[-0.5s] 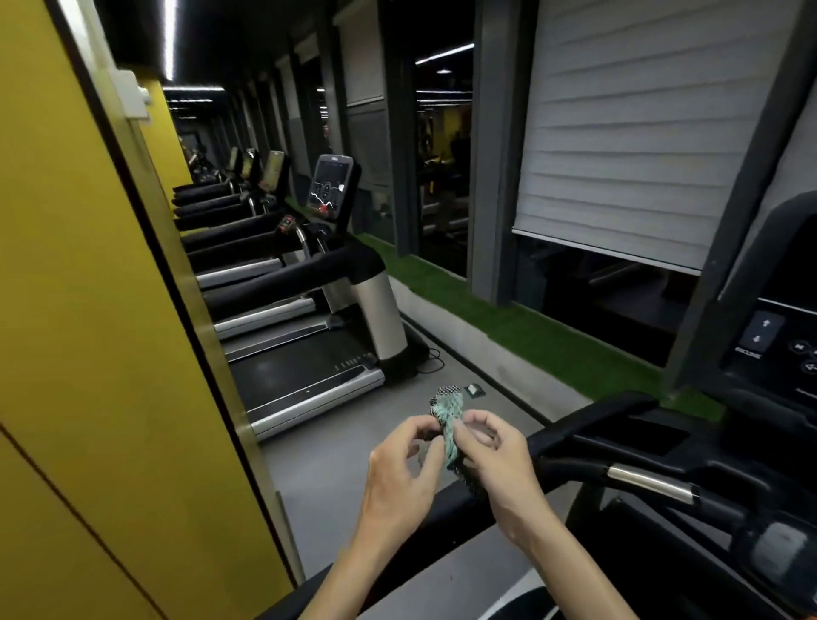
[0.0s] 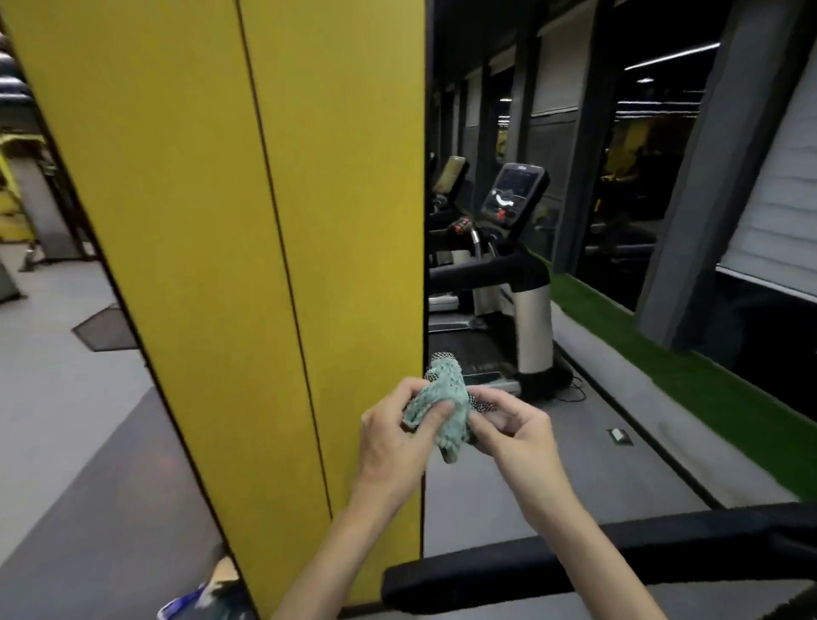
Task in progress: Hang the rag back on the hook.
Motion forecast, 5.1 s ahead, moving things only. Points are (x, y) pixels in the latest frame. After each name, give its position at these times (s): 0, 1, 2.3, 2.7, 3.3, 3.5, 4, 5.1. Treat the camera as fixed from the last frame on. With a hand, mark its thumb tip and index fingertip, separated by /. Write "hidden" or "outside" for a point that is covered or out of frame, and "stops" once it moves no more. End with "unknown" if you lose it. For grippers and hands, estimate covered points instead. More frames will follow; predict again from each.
green rag with dark trim: (444, 409) outside outside outside outside outside (52, 401) (108, 407)
left hand: (455, 400)/(446, 401) outside outside outside outside outside/(1, 372) (84, 372)/(79, 374) (142, 371)/(139, 379)
right hand: (467, 417)/(457, 392) outside outside outside outside outside (85, 374)/(77, 373) (135, 380)/(135, 378)

